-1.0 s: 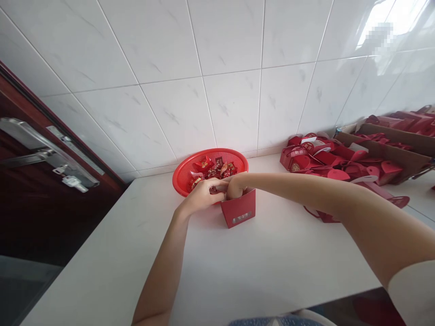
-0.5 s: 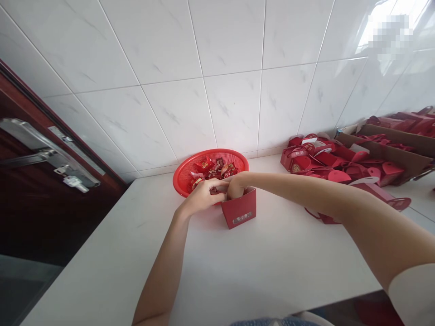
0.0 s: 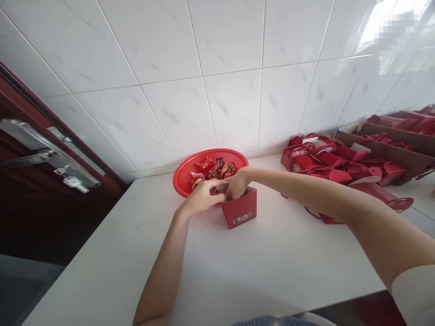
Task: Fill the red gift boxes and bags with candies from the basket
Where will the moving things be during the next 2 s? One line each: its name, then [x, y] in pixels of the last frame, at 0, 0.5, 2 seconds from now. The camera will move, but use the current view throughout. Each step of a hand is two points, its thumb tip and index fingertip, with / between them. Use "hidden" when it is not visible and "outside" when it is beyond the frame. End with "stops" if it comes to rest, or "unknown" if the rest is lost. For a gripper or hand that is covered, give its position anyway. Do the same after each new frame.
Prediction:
left hand: [226, 196]/[235, 183] [225, 193]/[234, 185] [234, 183]/[234, 173]
right hand: [226, 200]/[225, 197] [256, 192]/[251, 177] [251, 166]/[253, 165]

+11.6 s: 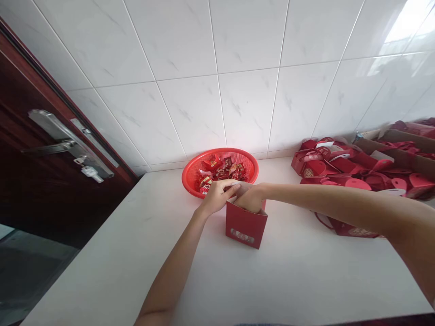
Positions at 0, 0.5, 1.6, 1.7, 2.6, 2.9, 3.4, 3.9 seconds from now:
red gift bag with cutout window: [246, 224] [247, 223] [248, 222] [248, 222] [253, 208] [252, 209] [251, 210] [258, 215]
left hand: [243, 185]/[246, 186] [243, 185]/[247, 185] [243, 185]/[247, 186] [243, 185]/[246, 188] [239, 179]/[243, 183] [240, 182]/[241, 180] [242, 185]/[245, 186] [242, 194]/[245, 189]

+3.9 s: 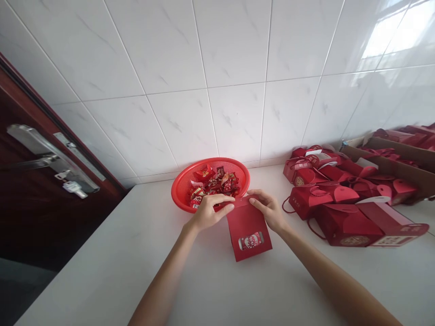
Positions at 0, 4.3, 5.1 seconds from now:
red gift box with rope handle: hidden [193, 263] [245, 247]
left hand: [233, 207]/[236, 201] [187, 226]/[206, 231] [233, 240]/[236, 233]
right hand: [250, 199]/[247, 195] [268, 245]/[262, 235] [252, 232]/[245, 222]

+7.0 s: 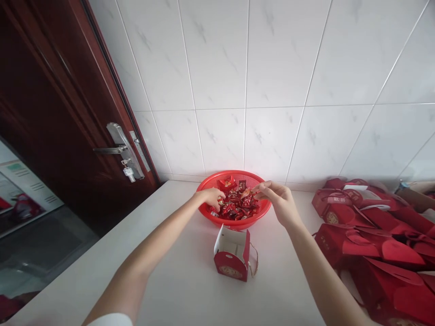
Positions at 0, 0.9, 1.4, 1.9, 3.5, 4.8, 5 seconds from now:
handful of red wrapped candies: hidden [238, 185] [244, 183] [253, 184] [260, 186] stops
right hand: [259, 184]/[258, 191] [243, 185]/[241, 193] [245, 186]/[243, 184] [253, 183]/[256, 182] [259, 179]/[258, 181] stops

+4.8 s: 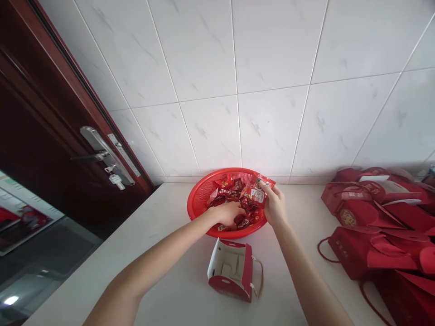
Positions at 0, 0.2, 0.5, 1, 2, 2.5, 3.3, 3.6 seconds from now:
left hand: [236, 229]/[247, 219] [232, 224]/[241, 214] [229, 220]/[240, 206] [228, 214]/[235, 215] [252, 193]/[251, 184] [219, 221]/[219, 216] [247, 194]/[250, 192] [251, 196]/[251, 193]

